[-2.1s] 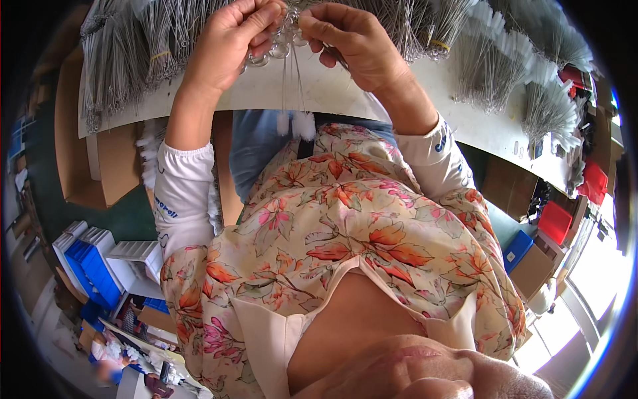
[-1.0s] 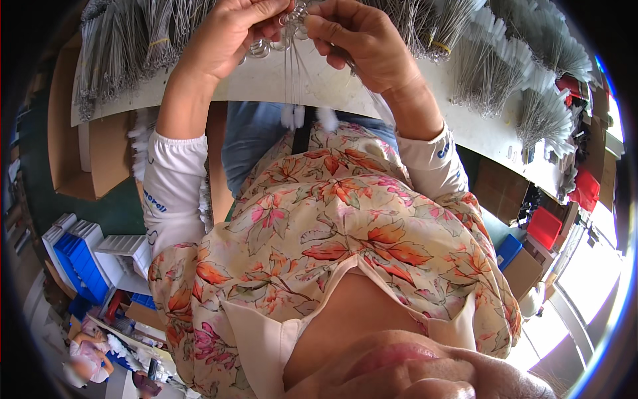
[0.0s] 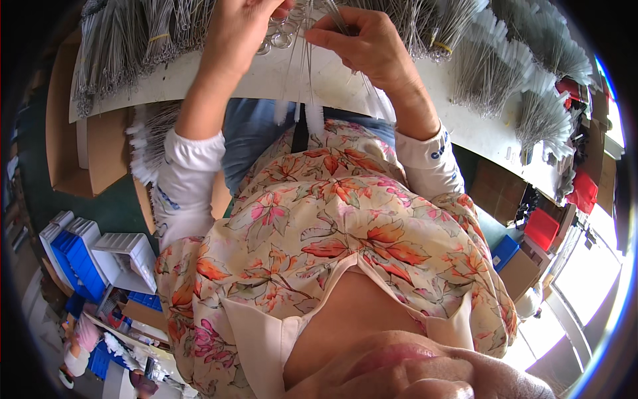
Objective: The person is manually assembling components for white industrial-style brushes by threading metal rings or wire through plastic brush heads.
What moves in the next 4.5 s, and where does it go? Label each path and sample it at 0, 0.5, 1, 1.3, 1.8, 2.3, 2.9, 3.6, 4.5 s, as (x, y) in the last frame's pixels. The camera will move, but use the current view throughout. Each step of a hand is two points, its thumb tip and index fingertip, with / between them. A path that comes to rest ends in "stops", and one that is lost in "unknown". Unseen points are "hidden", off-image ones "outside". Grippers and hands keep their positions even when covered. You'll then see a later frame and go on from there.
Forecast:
set of white wire brushes on a ring: (302, 68) (300, 78) (294, 71) (293, 72) (294, 77) (198, 199) (189, 107) hidden hidden
left hand: outside (304, 58)/(298, 45) (288, 70)/(289, 57) (293, 76)/(298, 68) (291, 69)/(297, 64) (225, 185)/(197, 129) (203, 114)/(201, 96) (366, 127)/(378, 111) unknown
right hand: (312, 34)/(322, 37) (310, 23)/(314, 32) (298, 38)/(308, 49) (295, 47)/(308, 53) (296, 51)/(301, 43) (216, 204)/(189, 205) (324, 122)/(313, 114) (472, 192)/(468, 177) (497, 52)/(493, 37)

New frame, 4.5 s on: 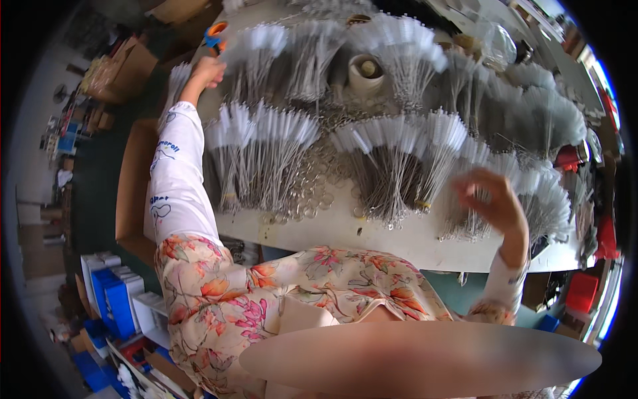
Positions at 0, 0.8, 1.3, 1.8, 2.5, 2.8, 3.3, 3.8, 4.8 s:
bunch of large white wire brushes: hidden (425, 37) (516, 90) (501, 75) (476, 53) (463, 42) (393, 215) (458, 247) (352, 215)
small bunch of white wire brushes: hidden (296, 18) (271, 13) (204, 33) (206, 129) (277, 95) (377, 220) hidden hidden
left hand: (225, 65)/(222, 69) (296, 42)/(289, 45) (267, 30)/(264, 33) (203, 55)/(214, 50) (207, 151)/(223, 151) (310, 129)/(320, 118) (403, 197)/(405, 182) (381, 246)/(387, 233) (333, 196)/(334, 195)
right hand: (460, 196)/(456, 184) (418, 44)/(423, 48) (515, 94)/(520, 98) (540, 65)/(537, 65) (470, 64)/(474, 64) (477, 26)/(465, 26) (425, 153)/(408, 149) (420, 241)/(419, 240) (335, 220)/(333, 214)

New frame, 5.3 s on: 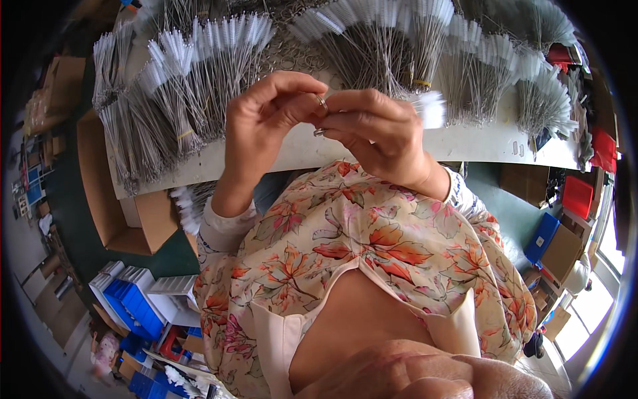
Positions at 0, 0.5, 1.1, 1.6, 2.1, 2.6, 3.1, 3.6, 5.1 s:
bunch of large white wire brushes: (384, 110) (381, 108) (325, 104) (357, 130) (345, 132) stops
metal key ring: (322, 103) (300, 114) (304, 99) (291, 141) (286, 129) stops
bunch of thin white wire brushes: hidden hidden hidden hidden hidden (493, 44) (485, 60) (565, 92) (562, 91)
small bunch of white wire brushes: hidden hidden hidden hidden (176, 54) (138, 92) (121, 115) (93, 115) (185, 100)
left hand: (314, 100)/(321, 84) (299, 120)/(306, 92) (294, 103)/(295, 78) (236, 63)/(223, 69) (195, 55)/(197, 51) (139, 124)/(139, 126) (131, 129)/(133, 133) (105, 123)/(106, 112) (182, 87)/(199, 85)
right hand: (333, 132)/(326, 121) (320, 140)/(314, 131) (317, 101)/(310, 102) (300, 139)/(300, 133) (355, 38)/(356, 36) (520, 18)/(511, 16) (484, 67)/(485, 68) (565, 88)/(564, 89) (555, 90)/(556, 96)

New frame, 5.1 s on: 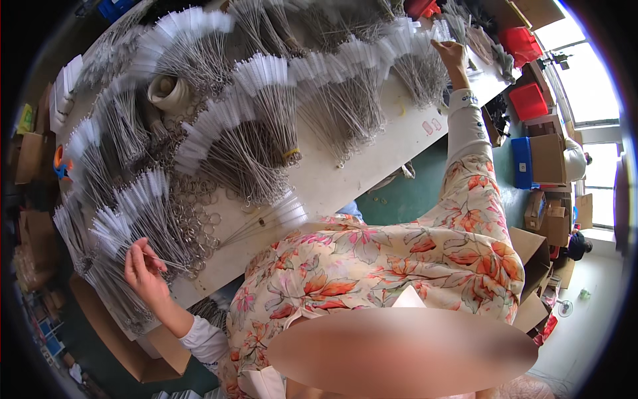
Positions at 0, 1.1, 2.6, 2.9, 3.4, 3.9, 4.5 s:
bunch of thin white wire brushes: (441, 36) (439, 35) (463, 96) (461, 52) (407, 82) (244, 204) (243, 205)
small bunch of white wire brushes: (140, 254) (153, 242) (165, 230) (166, 229) (154, 175) (235, 225) hidden
left hand: (132, 246)/(143, 240) (155, 237)/(166, 231) (165, 225)/(176, 222) (167, 226)/(176, 222) (191, 184)/(196, 170) (224, 181)/(216, 177) (249, 239)/(218, 188)
right hand: (433, 42)/(439, 45) (432, 41)/(436, 49) (463, 93)/(455, 98) (455, 54)/(459, 57) outside (231, 138)/(219, 156) (239, 207)/(240, 212)

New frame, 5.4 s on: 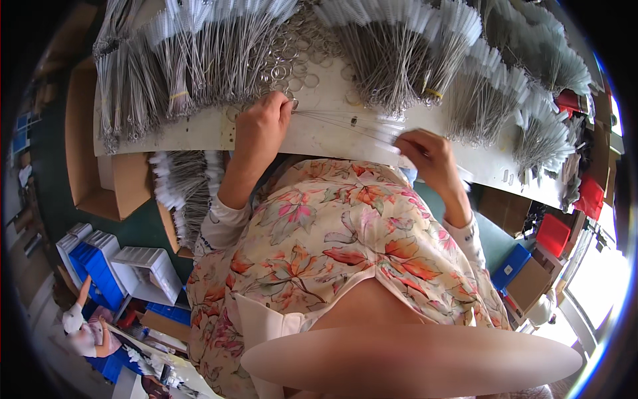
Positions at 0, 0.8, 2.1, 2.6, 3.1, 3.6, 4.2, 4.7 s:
bunch of large white wire brushes: (349, 124) (319, 118) (338, 93) (289, 93) (188, 128) (212, 149) hidden hidden
metal key ring: (293, 104) (317, 114) (324, 67) (291, 84) (180, 125) hidden hidden hidden
bunch of thin white wire brushes: (434, 162) (344, 131) (347, 80) (301, 87) (181, 137) (212, 149) hidden hidden
left hand: (290, 103)/(282, 99) (294, 107)/(313, 99) (314, 54)/(318, 55) (266, 66)/(281, 57) (177, 132)/(188, 126) (218, 159)/(214, 157) (165, 61)/(182, 55) outside
right hand: (399, 145)/(399, 143) (337, 124)/(332, 133) (347, 72)/(339, 69) (311, 90)/(301, 79) (295, 97)/(290, 91) (306, 117)/(302, 113) (390, 52)/(382, 43) outside/(485, 1)

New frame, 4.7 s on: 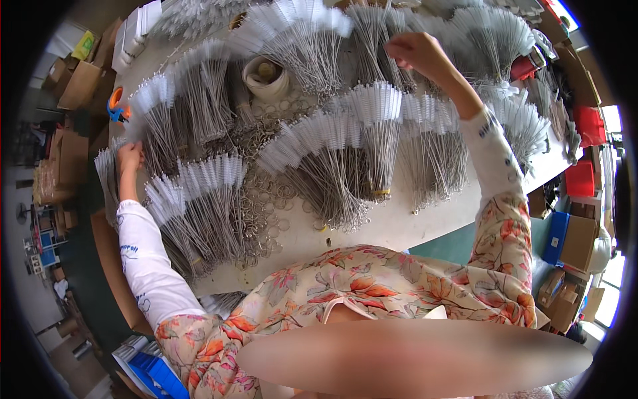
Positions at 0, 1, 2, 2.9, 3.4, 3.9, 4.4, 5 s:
small bunch of white wire brushes: hidden (173, 75) (162, 169) (307, 240) hidden hidden hidden hidden
bunch of white wire brushes: hidden (436, 41) (374, 9) (333, 237) (432, 196) (403, 224) (328, 227) (302, 250)
metal key ring: hidden hidden hidden hidden hidden hidden (247, 197) (278, 238)
left hand: (137, 140)/(139, 148) (184, 90)/(185, 95) (174, 191)/(191, 185) (322, 207)/(319, 204) (341, 240)/(340, 229) (295, 221)/(290, 215) (251, 200)/(243, 203) (266, 233)/(267, 226)
right hand: (387, 46)/(387, 49) (432, 48)/(437, 45) (373, 23)/(382, 19) (344, 168)/(323, 170) (403, 207)/(402, 207) (367, 236)/(371, 234) (317, 233)/(312, 225) (288, 254)/(286, 248)

